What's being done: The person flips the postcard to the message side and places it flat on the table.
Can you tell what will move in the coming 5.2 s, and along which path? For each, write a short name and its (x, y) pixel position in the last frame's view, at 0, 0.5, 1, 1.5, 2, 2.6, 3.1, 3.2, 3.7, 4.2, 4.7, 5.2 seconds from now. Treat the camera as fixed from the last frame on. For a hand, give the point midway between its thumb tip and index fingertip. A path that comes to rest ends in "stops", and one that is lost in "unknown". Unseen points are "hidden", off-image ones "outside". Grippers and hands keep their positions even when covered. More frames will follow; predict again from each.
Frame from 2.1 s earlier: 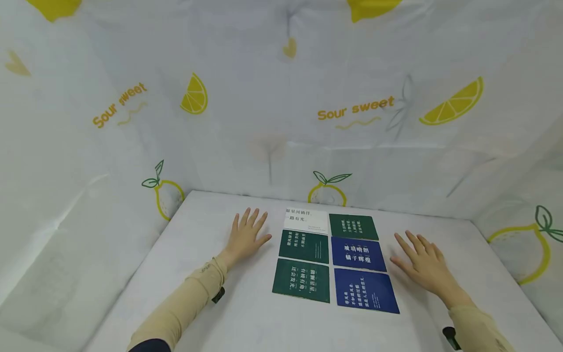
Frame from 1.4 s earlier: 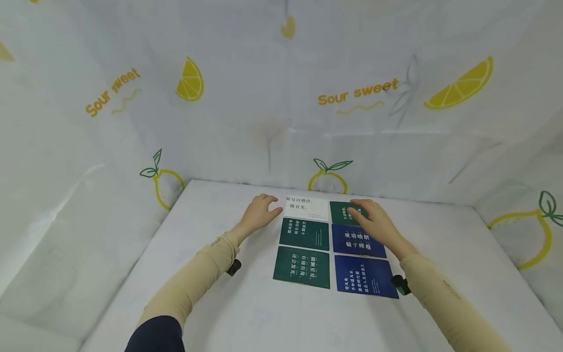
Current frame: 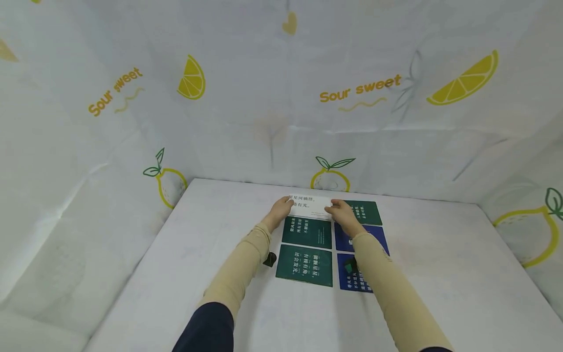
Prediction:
white postcard: (311, 206) (309, 206) (309, 198) (305, 194) (305, 192) (308, 195) (309, 204) stops
left hand: (298, 199) (293, 196) (292, 194) (289, 189) (290, 189) (296, 197) (296, 205) (296, 205) (296, 208) (297, 208) (301, 203) (335, 207)
right hand: (337, 204) (337, 204) (340, 198) (336, 191) (333, 190) (335, 202) (334, 211) (333, 212) (334, 217) (333, 215) (344, 209) (380, 210)

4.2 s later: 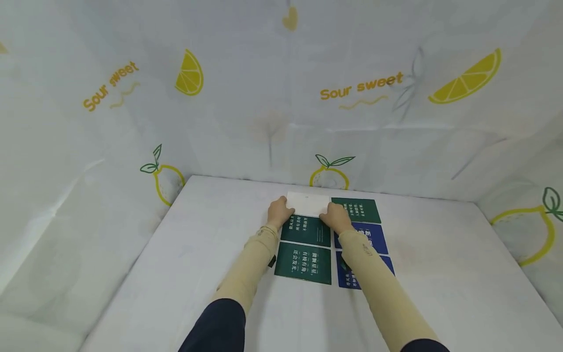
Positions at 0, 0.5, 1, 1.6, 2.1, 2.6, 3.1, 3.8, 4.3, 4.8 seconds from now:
left hand: (296, 206) (300, 201) (335, 205) (344, 204) (338, 204) (333, 207) (332, 202) (338, 198) (339, 198) (342, 208)
right hand: (332, 213) (343, 207) (379, 208) (391, 214) (389, 216) (383, 214) (384, 208) (384, 204) (387, 207) (386, 212)

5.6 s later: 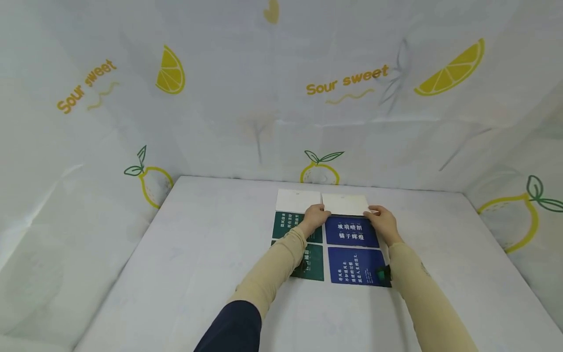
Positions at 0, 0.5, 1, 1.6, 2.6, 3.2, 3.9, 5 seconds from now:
left hand: (333, 214) (334, 208) (338, 206) (319, 208) (290, 227) (279, 225) (278, 225) (278, 213)
right hand: (375, 210) (377, 211) (377, 206) (351, 207) (326, 230) (329, 231) (331, 230) (332, 219)

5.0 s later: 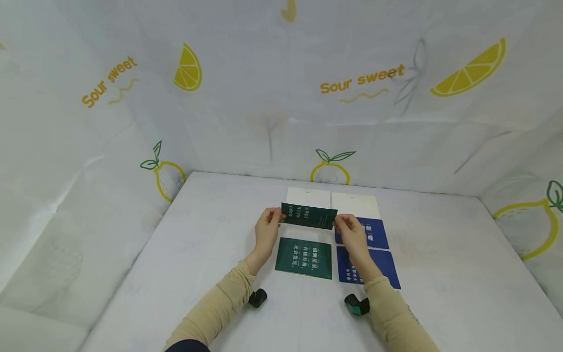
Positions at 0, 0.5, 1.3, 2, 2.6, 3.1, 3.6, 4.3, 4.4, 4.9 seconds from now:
left hand: (288, 211) (290, 215) (291, 227) (290, 230) (292, 228) (321, 229) (352, 236) (354, 235) (353, 234) (348, 235)
right hand: (342, 218) (340, 219) (336, 233) (335, 237) (337, 231) (357, 228) (388, 231) (395, 235) (396, 235) (396, 241)

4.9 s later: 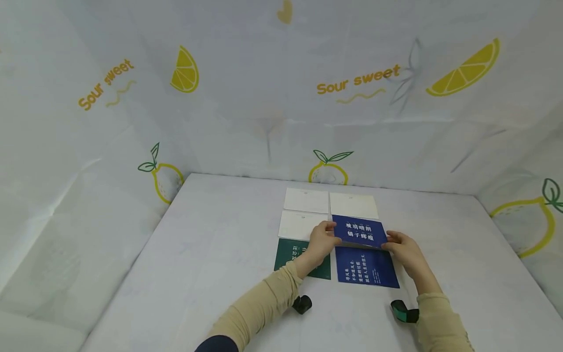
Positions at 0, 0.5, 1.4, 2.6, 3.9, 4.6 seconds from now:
left hand: (346, 234) (343, 234) (341, 223) (345, 223) (345, 236) (345, 239)
right hand: (394, 240) (394, 236) (399, 228) (400, 231) (392, 244) (392, 244)

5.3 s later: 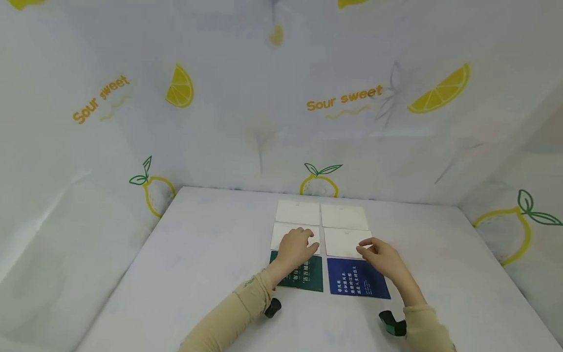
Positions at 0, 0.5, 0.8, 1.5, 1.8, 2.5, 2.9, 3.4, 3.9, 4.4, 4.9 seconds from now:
green postcard: (302, 273) (302, 273) (297, 269) (292, 264) (293, 260) (293, 249) (292, 245) (288, 247) (291, 258) stops
left hand: (323, 241) (297, 255) (289, 260) (280, 264) (277, 263) (279, 250) (276, 244) (276, 247) (281, 262) (279, 267) (279, 267)
right hand: (365, 248) (333, 260) (324, 265) (327, 267) (328, 268) (334, 254) (335, 250) (334, 252) (325, 267) (320, 275) (320, 277)

